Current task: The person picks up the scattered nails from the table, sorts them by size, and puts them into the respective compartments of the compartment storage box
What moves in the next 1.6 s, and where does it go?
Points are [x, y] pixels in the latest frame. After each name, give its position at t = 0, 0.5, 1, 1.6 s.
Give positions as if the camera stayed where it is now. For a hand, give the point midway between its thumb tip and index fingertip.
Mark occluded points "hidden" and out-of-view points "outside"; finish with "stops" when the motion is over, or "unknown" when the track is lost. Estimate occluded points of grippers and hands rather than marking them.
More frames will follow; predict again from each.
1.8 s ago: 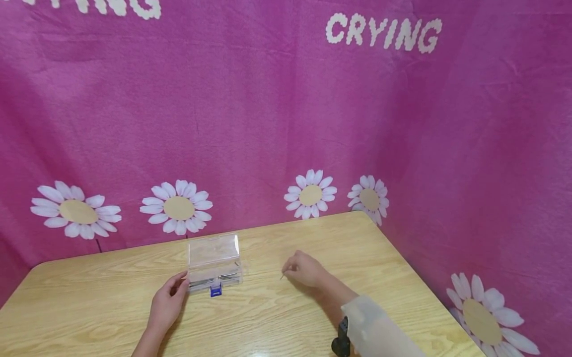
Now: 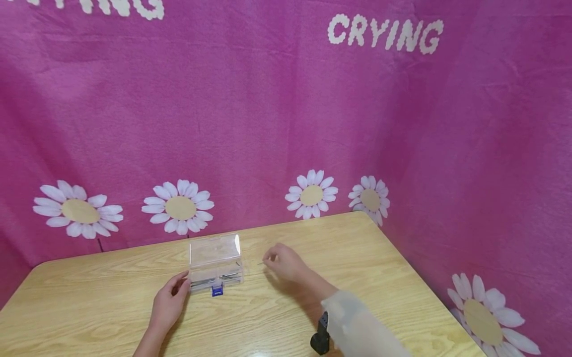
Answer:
small metal nail: [260, 262] [252, 260] [243, 260] [236, 260]
right hand: [269, 258] [261, 256] [251, 256] [244, 258]

